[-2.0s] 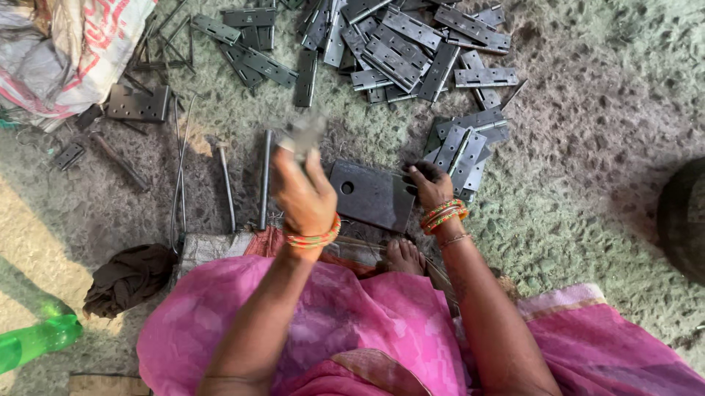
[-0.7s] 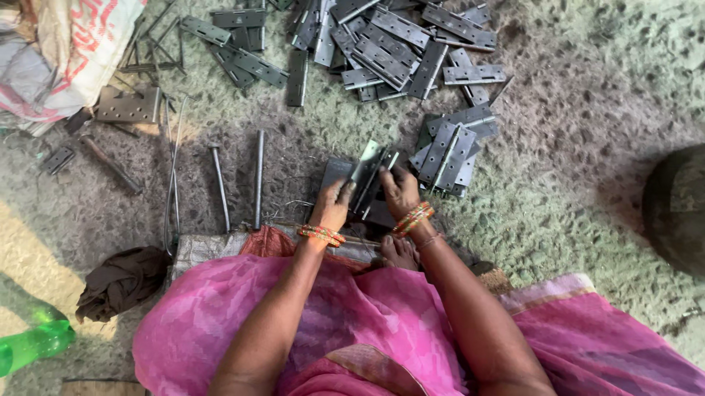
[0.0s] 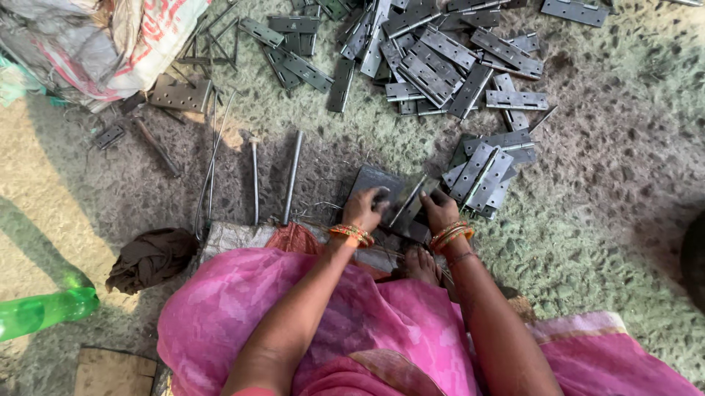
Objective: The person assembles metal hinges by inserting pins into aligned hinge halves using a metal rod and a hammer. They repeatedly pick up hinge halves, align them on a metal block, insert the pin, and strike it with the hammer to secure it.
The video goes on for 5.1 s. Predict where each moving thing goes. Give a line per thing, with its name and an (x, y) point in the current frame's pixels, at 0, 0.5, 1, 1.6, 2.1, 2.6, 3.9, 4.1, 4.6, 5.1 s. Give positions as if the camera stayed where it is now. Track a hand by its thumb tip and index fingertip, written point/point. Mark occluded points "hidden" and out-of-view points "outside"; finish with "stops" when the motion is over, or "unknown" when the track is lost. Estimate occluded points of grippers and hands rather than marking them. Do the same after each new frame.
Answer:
steel butt hinge: (340, 85) (340, 85) (345, 92) (342, 86) (388, 143) (416, 178) (394, 205) (389, 203) (412, 208) (410, 218)
left hand: (386, 197)/(382, 188) (339, 103)/(327, 92) (342, 115)/(336, 110) (342, 121)/(326, 98) (352, 203)/(353, 191) (409, 203)/(394, 188) (373, 217)/(373, 210) (372, 212)/(369, 204) (404, 210)/(396, 196) (435, 78)/(446, 66)
right hand: (421, 192)/(420, 191) (415, 204)/(427, 196) (416, 200)/(429, 198) (432, 190)/(434, 186) (412, 193)/(419, 186) (414, 176)/(415, 172) (407, 207)/(406, 200) (427, 198)/(431, 189) (441, 194)/(443, 187) (452, 189)/(453, 180)

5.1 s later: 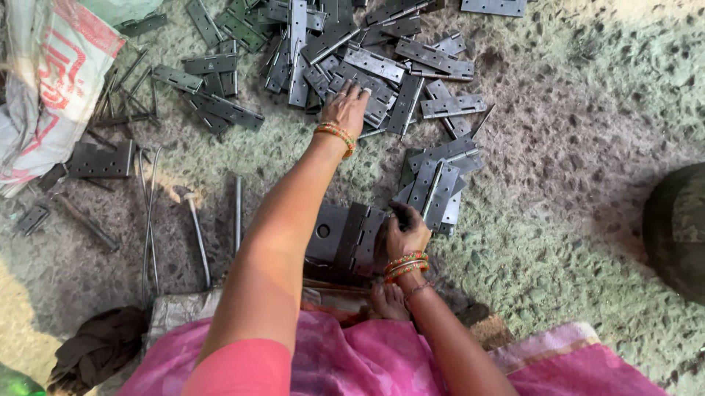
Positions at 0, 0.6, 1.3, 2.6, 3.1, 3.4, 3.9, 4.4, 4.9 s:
steel butt hinge: (363, 101) (355, 102) (260, 149) (342, 253) (349, 251) (343, 265) (330, 278) (332, 244) (363, 235)
left hand: (356, 105)/(364, 91) (345, 127)/(350, 118) (258, 191)/(232, 171) (321, 290)/(322, 272) (319, 293)/(322, 277) (314, 300)/(315, 284) (315, 311)/(309, 303) (316, 266)/(314, 260) (335, 226)/(333, 215)
right hand: (395, 214)/(394, 204) (394, 214)/(394, 205) (393, 211)/(393, 201) (331, 272)/(337, 253) (353, 267)/(354, 256) (334, 292)/(329, 275) (347, 318)/(331, 302) (393, 240)/(393, 230) (392, 221)/(395, 214)

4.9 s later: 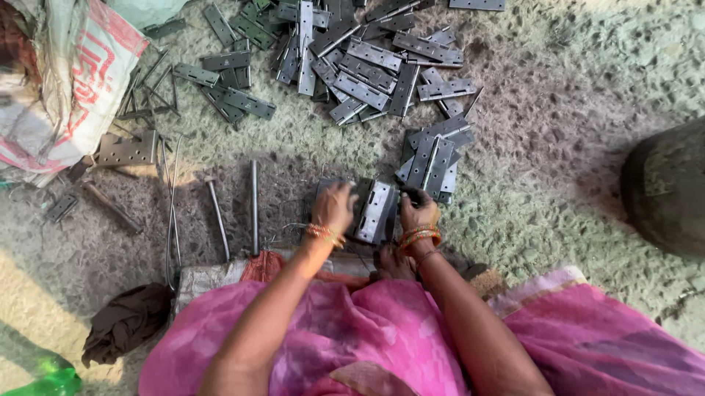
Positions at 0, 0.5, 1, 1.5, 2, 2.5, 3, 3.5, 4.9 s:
steel butt hinge: (361, 91) (361, 91) (346, 139) (270, 98) (344, 192) (358, 205) (345, 214) (351, 223) (383, 207)
left hand: (350, 197)/(348, 188) (360, 123)/(350, 99) (344, 158)/(334, 153) (290, 132)/(274, 120) (331, 206)/(331, 190) (351, 225)/(345, 199) (335, 230)/(329, 217) (330, 246)/(332, 234) (367, 226)/(353, 209)
right hand: (403, 194)/(404, 189) (402, 188)/(400, 180) (399, 185)/(397, 177) (395, 184)/(393, 177) (390, 187)/(389, 176) (365, 184)/(366, 181) (349, 204)/(350, 194) (367, 212)/(364, 202) (409, 200)/(408, 197)

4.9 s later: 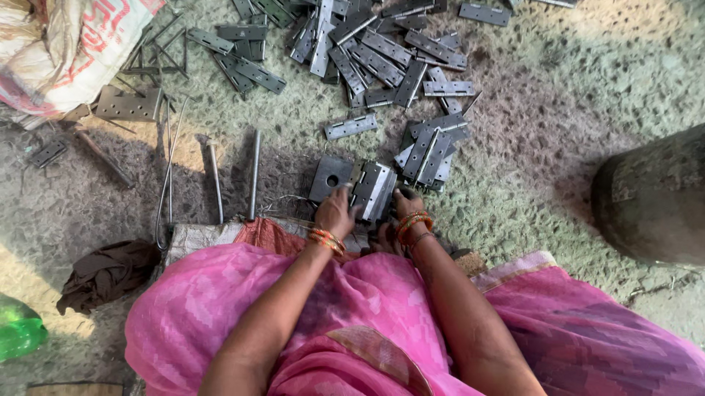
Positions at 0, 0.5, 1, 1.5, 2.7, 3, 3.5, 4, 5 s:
stack of steel hinges: hidden (382, 198) (379, 193) (364, 169) (370, 184) (368, 180) (373, 181) (374, 184) (386, 170)
thick steel rod: (254, 174) (254, 174) (254, 174) (254, 174) (250, 167) (252, 161) (256, 148) (344, 186) (269, 163)
left hand: (359, 206)/(348, 189) (363, 211)/(358, 195) (368, 212)/(356, 198) (355, 194)/(340, 173) (258, 196)/(244, 184) (259, 189)/(248, 179) (258, 162)/(260, 169) (335, 207)/(330, 191) (286, 187)/(279, 187)
right hand: (397, 190)/(395, 188) (385, 186)/(398, 204) (366, 201)/(398, 202) (355, 186)/(367, 167) (363, 195)/(367, 183) (358, 192)/(364, 181) (361, 193)/(366, 175) (361, 192)/(366, 176) (387, 168)/(391, 171)

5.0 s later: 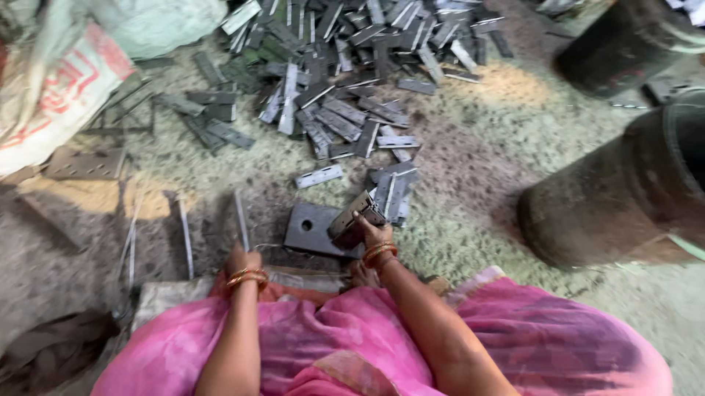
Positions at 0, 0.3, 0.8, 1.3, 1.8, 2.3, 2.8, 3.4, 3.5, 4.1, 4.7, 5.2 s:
stack of steel hinges: (355, 220) (419, 170) outside hidden hidden hidden hidden hidden hidden hidden hidden hidden
bunch of steel hinges: (391, 192) (391, 192) (391, 192) (391, 192) (380, 186) (388, 187) (400, 186) (414, 192) (420, 193) (416, 182) (423, 189) (397, 184)
left hand: (256, 248)/(247, 249) (253, 245)/(242, 243) (256, 245)/(243, 244) (255, 254)/(245, 250) (255, 246)/(236, 230) (360, 199)/(351, 187) (372, 208)/(368, 194) (363, 186)/(354, 166) (360, 188)/(348, 170) (383, 189)/(382, 183) (384, 209)/(371, 179) (327, 176)/(325, 173)
right hand: (357, 217)/(359, 220) (440, 162)/(442, 165) (629, 139)/(646, 138) (398, 192)/(431, 188) (374, 198)/(405, 197) (375, 208)/(399, 213) (389, 197)/(403, 197) (405, 197)/(402, 200) (410, 197)/(408, 199) (429, 187)/(410, 189) (415, 191)/(415, 196) (389, 181)/(389, 187)

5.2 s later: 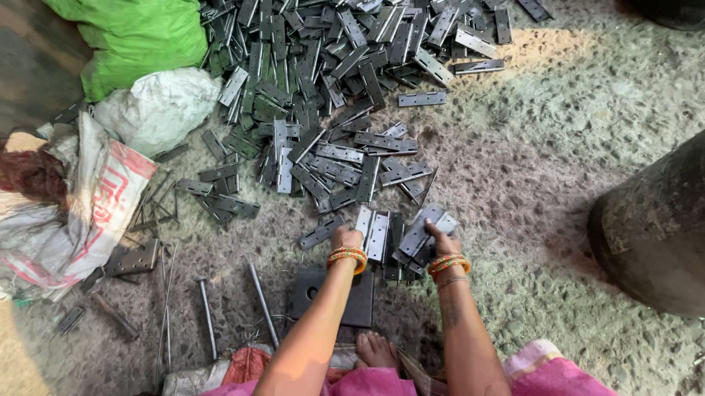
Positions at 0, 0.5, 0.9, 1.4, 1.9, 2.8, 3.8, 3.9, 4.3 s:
thick steel rod: (263, 304) (263, 304) (263, 304) (263, 304) (263, 304) (272, 299) outside (313, 296) (172, 267)
bunch of steel hinges: (425, 235) (391, 237) (349, 263) (342, 279) (346, 283) (355, 272) (341, 288) (345, 289) (339, 287)
left hand: (356, 227)/(356, 222) (373, 256)/(367, 247) (346, 275)/(330, 257) (317, 278)/(337, 284) (324, 281)/(333, 279) (296, 319)/(300, 321) outside (311, 335)/(310, 329) (199, 337)/(208, 344)
right hand: (429, 219)/(436, 220) (380, 236)/(380, 240) (342, 270)/(348, 254) (334, 299)/(336, 274) (347, 294)/(344, 276) (354, 289)/(363, 272) (336, 302)/(341, 278) stops

